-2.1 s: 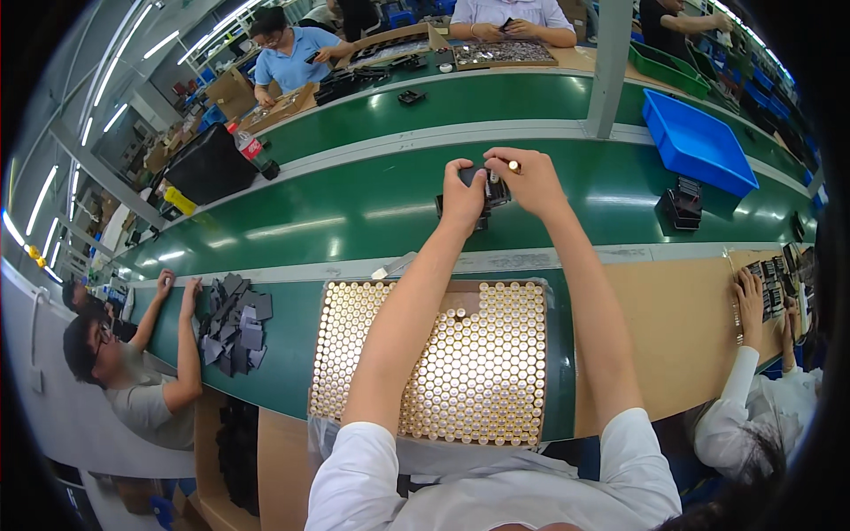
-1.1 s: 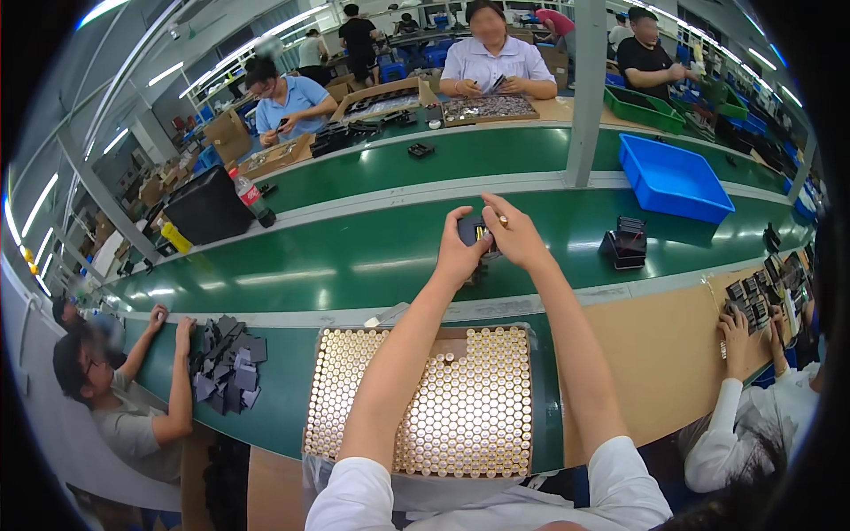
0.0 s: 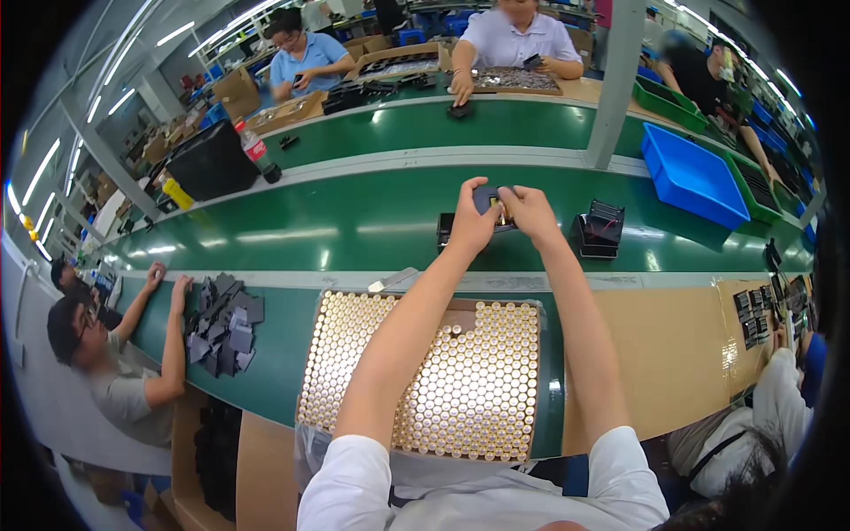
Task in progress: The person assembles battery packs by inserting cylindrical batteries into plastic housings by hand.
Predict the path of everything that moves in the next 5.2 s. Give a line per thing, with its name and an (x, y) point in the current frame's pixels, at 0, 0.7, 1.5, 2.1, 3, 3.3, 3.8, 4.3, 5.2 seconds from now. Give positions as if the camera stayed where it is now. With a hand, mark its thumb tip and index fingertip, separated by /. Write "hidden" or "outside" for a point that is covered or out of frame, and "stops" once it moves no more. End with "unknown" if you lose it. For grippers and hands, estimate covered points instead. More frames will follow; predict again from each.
black plastic device housing: (482, 212) (443, 226) (152, 302) stops
black plastic device housing: (600, 230) (600, 230) (524, 229) (488, 234) (470, 211) (483, 209) (480, 215) (482, 210) (459, 211)
handful of gold batteries: (498, 207) (390, 216) (295, 228) stops
handful of gold batteries: hidden hidden hidden hidden hidden hidden (484, 324) (438, 275) (273, 255)
left hand: (496, 209)/(484, 182) (431, 171)/(425, 182) (500, 226)/(502, 207) (471, 192)/(480, 193) (465, 194)/(459, 191) (472, 190)/(470, 184) (474, 208)/(462, 183) (481, 202)/(468, 177) (476, 191)/(463, 183)
right hand: (503, 195)/(502, 199) (458, 194)/(459, 184) (544, 211)/(548, 192) (515, 220)/(499, 209) (501, 321)/(479, 325) (502, 321)/(491, 320) (491, 322)/(488, 320) (504, 264)/(493, 259) (479, 215)/(489, 205)

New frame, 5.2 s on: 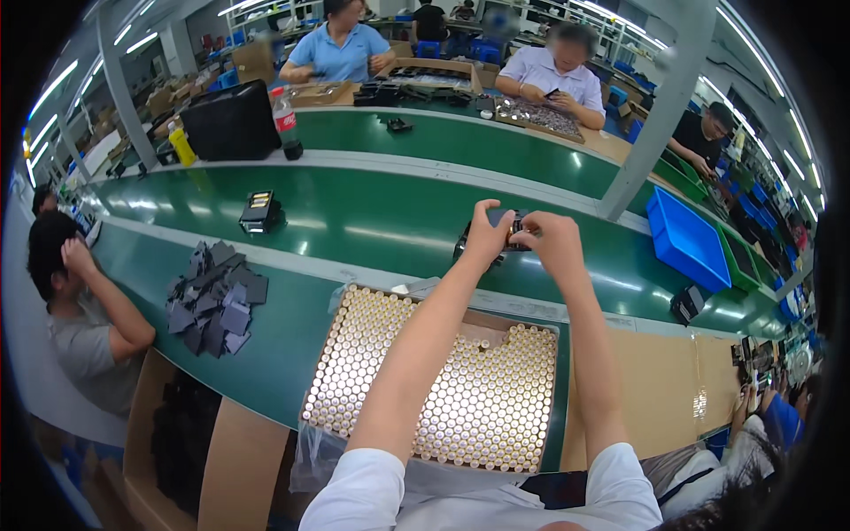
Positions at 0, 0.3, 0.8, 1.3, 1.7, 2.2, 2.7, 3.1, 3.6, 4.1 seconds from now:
black plastic device housing: (499, 231) (514, 234) (531, 237) (535, 240) (526, 237) (498, 241) (432, 236) stops
black plastic device housing: (687, 304) (687, 304) (687, 304) (687, 304) (687, 304) (687, 304) (687, 304) (610, 291) (571, 282) (592, 267)
handful of gold batteries: (517, 234) (590, 236) (659, 251) (656, 258) (624, 252) (566, 240) (516, 240) (471, 240) stops
left hand: (510, 215)/(496, 204) (512, 221)/(501, 204) (522, 244)/(511, 208) (524, 253)/(519, 209) (520, 249)/(513, 206) (486, 196)/(476, 205) (480, 205)/(481, 200) (501, 227)/(504, 225) (509, 271)/(524, 249) (524, 259)/(526, 249)
right hand: (517, 239)/(527, 232) (517, 245)/(524, 234) (527, 249)/(531, 234) (536, 232)/(533, 214) (533, 231)/(532, 219) (507, 220)/(499, 209) (558, 247)/(566, 224) (585, 276)/(601, 261) (546, 249)/(551, 231) (566, 235)/(568, 228)

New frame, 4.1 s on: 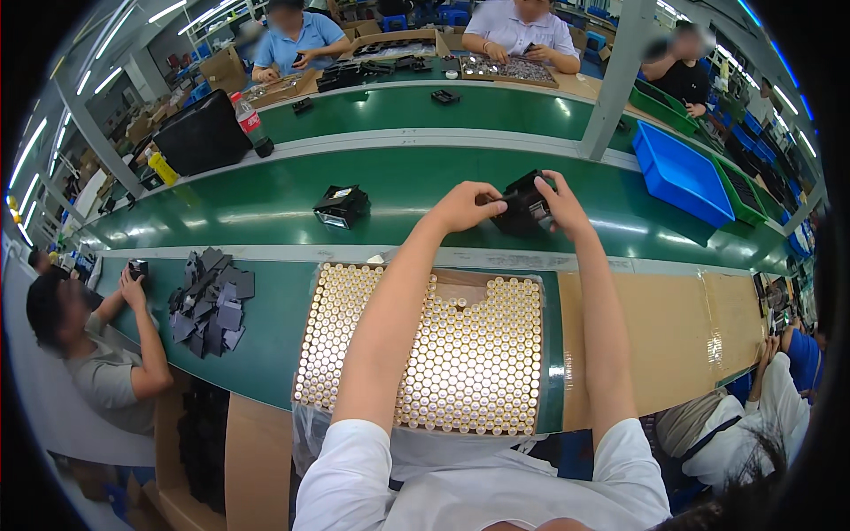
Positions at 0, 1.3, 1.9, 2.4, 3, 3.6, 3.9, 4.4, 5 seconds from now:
black plastic device housing: (525, 203) (468, 189) (456, 188) (450, 188) (458, 188) (446, 185) (451, 180) (493, 174) (503, 183)
handful of gold batteries: hidden hidden hidden (475, 298) (490, 261) (471, 204) (469, 207) (498, 174) (510, 181)
left hand: (497, 213)/(499, 202) (476, 181)/(472, 169) (469, 179)/(463, 168) (475, 179)/(471, 166) (479, 184)/(473, 164) (479, 168)/(475, 163) (465, 171)/(459, 162) (472, 187)/(459, 156) (480, 207)/(475, 155)
right hand: (538, 181)/(540, 174) (512, 271)/(491, 268) (505, 296)/(500, 294) (509, 292)/(492, 294) (516, 257)/(501, 252) (482, 188)/(492, 194) (474, 196)/(483, 198) (475, 200)/(487, 197) (486, 176)/(480, 164)

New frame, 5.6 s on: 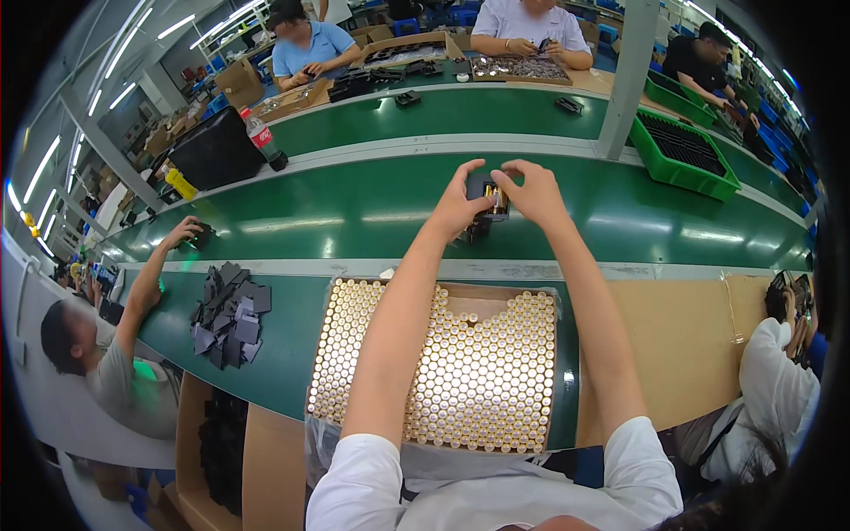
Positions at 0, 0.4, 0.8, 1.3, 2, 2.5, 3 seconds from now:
black plastic device housing: (486, 200) (486, 197) (427, 209) (416, 218) stops
handful of gold batteries: (494, 198) (492, 196) (430, 197) (415, 208) stops
left hand: (494, 206)/(484, 165) (483, 197)/(477, 167) (402, 167)/(401, 168) (553, 240)/(552, 209) (599, 323)/(600, 308) (600, 284)/(599, 271) (589, 285)/(587, 272)
right hand: (503, 172)/(505, 160) (498, 187)/(496, 177) (440, 179)/(433, 174) (529, 169)/(522, 162) (571, 184)/(569, 171) (544, 188)/(538, 177) (541, 189)/(535, 178)

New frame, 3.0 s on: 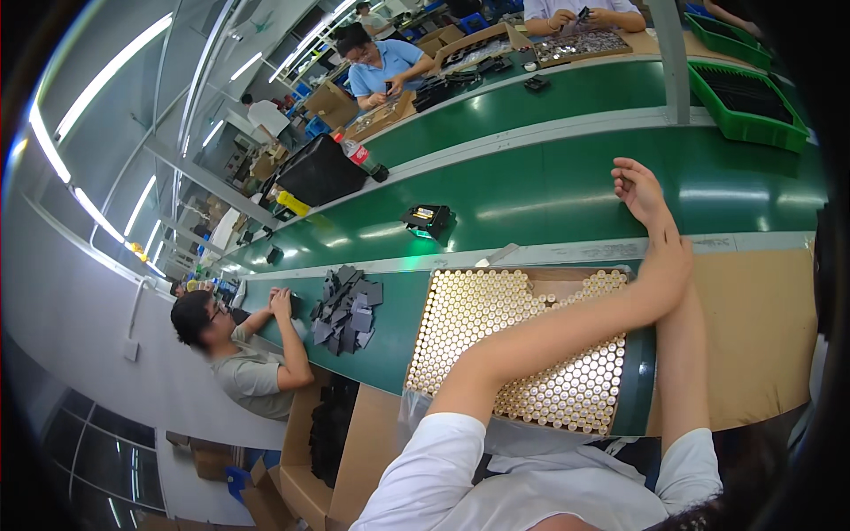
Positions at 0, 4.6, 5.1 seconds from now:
left hand: (673, 264)/(671, 251) (623, 478)/(626, 476) (625, 472)/(635, 473)

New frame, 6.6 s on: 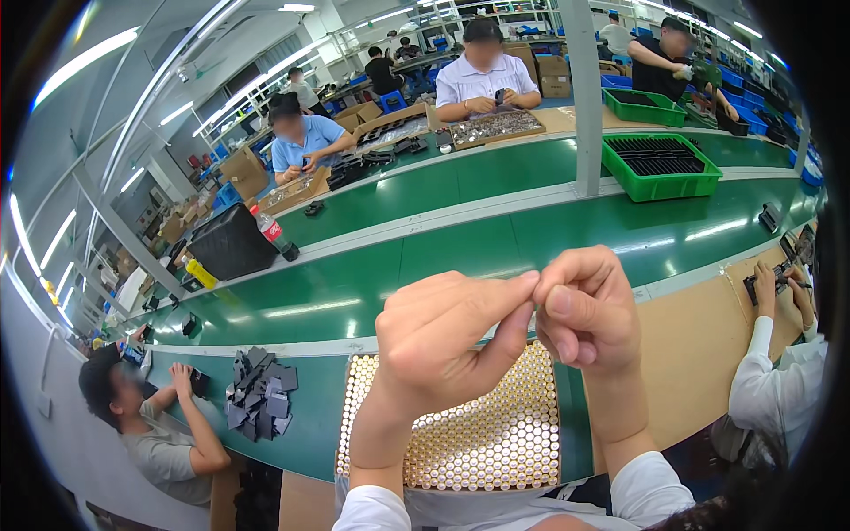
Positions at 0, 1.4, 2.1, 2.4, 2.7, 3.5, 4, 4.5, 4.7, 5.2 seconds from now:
left hand: (508, 306)/(529, 283) (520, 319)/(525, 316) (439, 445)/(481, 421) (411, 418)/(451, 401) (393, 394)/(424, 386) (419, 389)/(445, 382) (484, 487)/(497, 474) (527, 431)/(532, 429) (575, 418)/(580, 416) (591, 401)/(626, 396)
right hand: (547, 298)/(533, 298) (540, 333)/(551, 332) (623, 441)/(614, 404) (550, 367)/(548, 347) (446, 361)/(454, 352) (498, 303)/(499, 312) (575, 498)/(575, 490) (594, 471)/(589, 464) (598, 473)/(584, 463) (584, 466)/(544, 447)

